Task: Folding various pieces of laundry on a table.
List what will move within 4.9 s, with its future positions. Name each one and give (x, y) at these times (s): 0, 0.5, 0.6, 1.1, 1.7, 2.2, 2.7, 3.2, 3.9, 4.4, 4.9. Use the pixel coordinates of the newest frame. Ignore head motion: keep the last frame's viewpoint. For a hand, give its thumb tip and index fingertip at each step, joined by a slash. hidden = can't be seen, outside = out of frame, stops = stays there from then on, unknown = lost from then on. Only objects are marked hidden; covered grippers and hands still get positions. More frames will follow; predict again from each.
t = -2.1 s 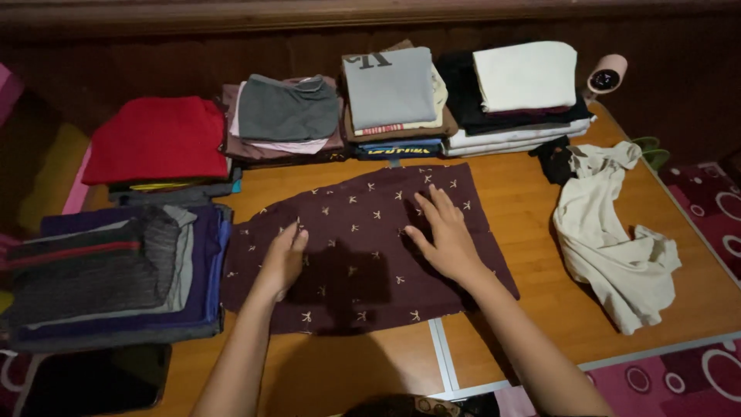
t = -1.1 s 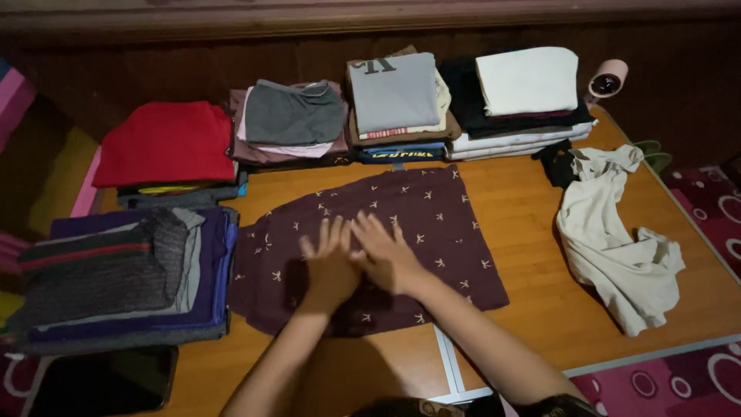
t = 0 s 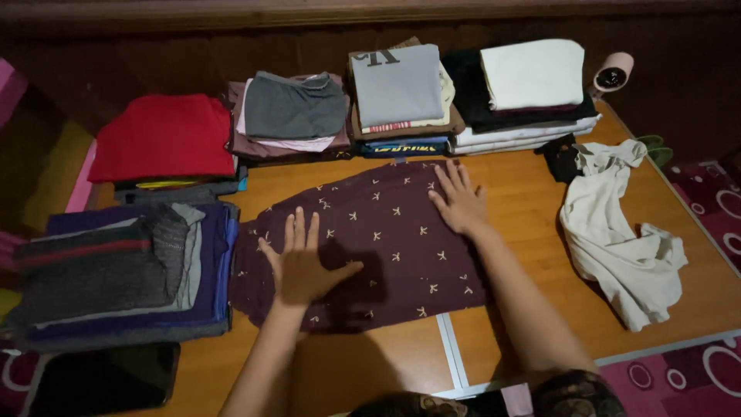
left hand: (359, 268)/(311, 215) (379, 313)/(352, 236) (379, 313)/(349, 238) (356, 307)/(348, 293) (352, 292)/(341, 279) (353, 313)/(322, 242) (295, 229)/(270, 212) (284, 211)/(273, 207) (343, 245)/(335, 217) (357, 263)/(327, 217) (329, 245)/(316, 215)
right hand: (429, 194)/(437, 165) (406, 245)/(409, 208) (434, 231)/(439, 198) (439, 228)/(446, 196) (438, 233)/(445, 197) (416, 253)/(424, 209) (428, 245)/(440, 203) (434, 235)/(444, 198) (390, 234)/(393, 200) (416, 203)/(422, 173) (342, 274)/(343, 229)

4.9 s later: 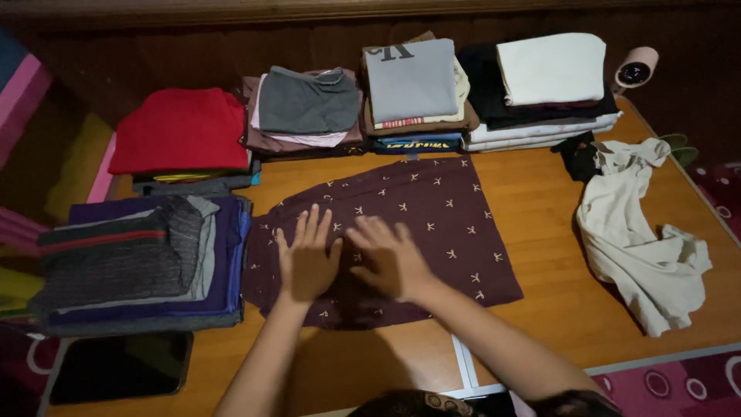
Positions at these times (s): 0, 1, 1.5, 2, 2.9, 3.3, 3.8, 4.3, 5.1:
left hand: (338, 240)/(325, 209) (384, 312)/(369, 241) (368, 308)/(361, 299) (372, 309)/(365, 289) (382, 294)/(370, 243) (369, 316)/(341, 235) (352, 223)/(336, 194) (356, 223)/(341, 188) (352, 222)/(327, 193)
right hand: (350, 270)/(352, 224) (440, 234)/(451, 199) (404, 301)/(408, 290) (405, 299)/(404, 295) (384, 274)/(376, 243) (436, 234)/(446, 199) (358, 249)/(356, 212) (421, 194)/(431, 165) (414, 180)/(434, 153)

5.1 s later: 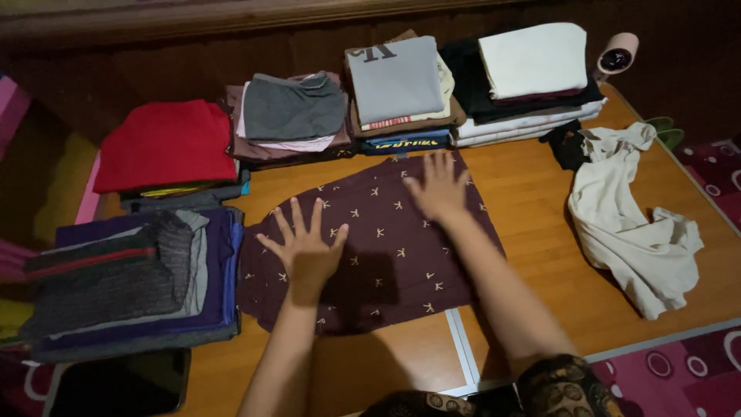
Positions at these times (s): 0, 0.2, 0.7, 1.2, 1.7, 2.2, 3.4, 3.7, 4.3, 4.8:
maroon patterned garment: (380, 244) (380, 244) (380, 244) (379, 246) (380, 246) (384, 249) (403, 246) (404, 246) (405, 255) (404, 260)
left hand: (344, 228)/(317, 200) (345, 231)/(317, 200) (341, 232)/(314, 202) (300, 239)/(267, 228) (307, 236)/(282, 233) (313, 198)/(307, 203) (304, 229)/(295, 243) (290, 219)/(287, 228) (290, 250)/(279, 247) (307, 257)/(290, 237)
right hand: (405, 181)/(423, 153) (346, 234)/(345, 197) (436, 204)/(444, 173) (445, 208)/(452, 176) (449, 209)/(455, 180) (411, 259)/(401, 237) (444, 263)/(447, 247) (448, 267)/(451, 252) (460, 278)/(464, 267) (479, 312)/(496, 307)

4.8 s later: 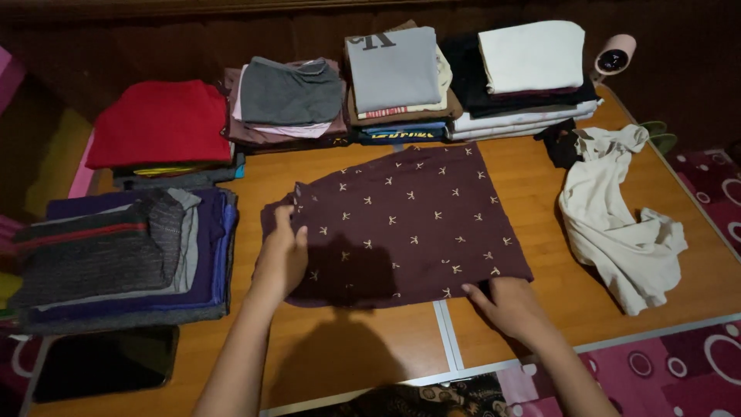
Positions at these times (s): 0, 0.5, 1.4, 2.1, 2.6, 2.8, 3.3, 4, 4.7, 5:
left hand: (304, 227)/(289, 207) (342, 246)/(328, 213) (365, 264)/(343, 206) (350, 278)/(322, 204) (350, 209)/(332, 177) (351, 209)/(327, 176) (346, 206)/(324, 174) (382, 210)/(354, 179) (343, 227)/(326, 195) (339, 227)/(323, 196)
right hand: (466, 288)/(484, 285) (467, 254)/(468, 247) (452, 211)/(465, 179) (441, 191)/(450, 163) (336, 210)/(335, 177) (391, 184)/(396, 153) (363, 215)/(371, 178) (455, 215)/(472, 184) (420, 221)/(445, 185) (346, 257)/(347, 215)

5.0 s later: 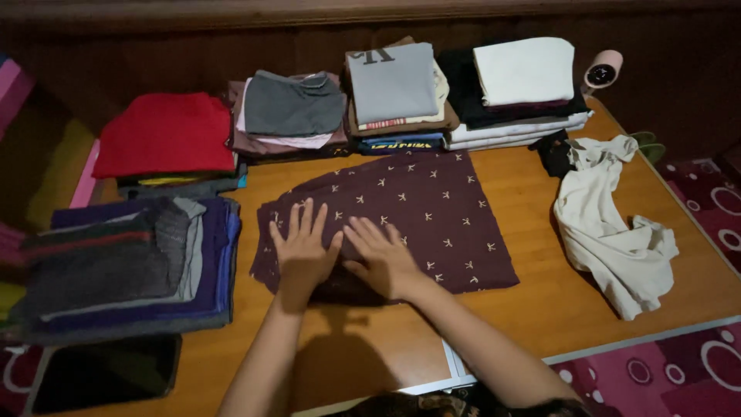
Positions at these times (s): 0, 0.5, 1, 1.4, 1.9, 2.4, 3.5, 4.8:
maroon patterned garment: (387, 228) (387, 228) (387, 228) (382, 255) (385, 254) stops
left hand: (339, 235)/(323, 204) (341, 235)/(323, 205) (340, 237)/(324, 205) (345, 252)/(325, 224) (405, 175)/(402, 161) (422, 172)/(418, 165) (320, 195)/(312, 199) (356, 296)/(328, 224)
right hand: (347, 264)/(347, 223) (436, 230)/(461, 201) (394, 202)/(397, 174) (442, 213)/(453, 181) (446, 206)/(459, 174) (444, 205)/(453, 173) (409, 165)/(417, 164) (358, 279)/(357, 236)

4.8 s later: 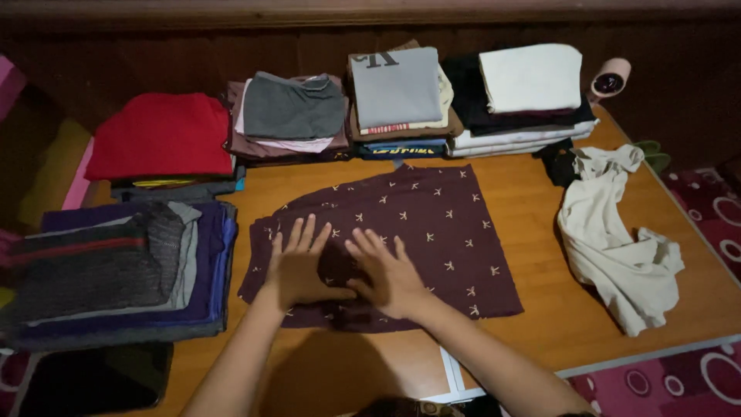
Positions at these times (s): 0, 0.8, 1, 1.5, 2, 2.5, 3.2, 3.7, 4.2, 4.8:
left hand: (351, 299)/(324, 224) (295, 316)/(293, 302) (299, 330)/(297, 311) (366, 296)/(350, 246) (356, 317)/(316, 245) (354, 302)/(311, 242) (318, 219)/(301, 195) (311, 218)/(295, 196) (357, 234)/(346, 202) (352, 246)/(335, 215)
right hand: (353, 282)/(353, 238) (446, 233)/(458, 202) (445, 232)/(458, 201) (392, 280)/(390, 240) (384, 263)/(390, 223) (384, 213)/(383, 183) (383, 210)/(383, 182) (381, 209)/(386, 177) (372, 237)/(381, 205) (422, 209)/(441, 181)

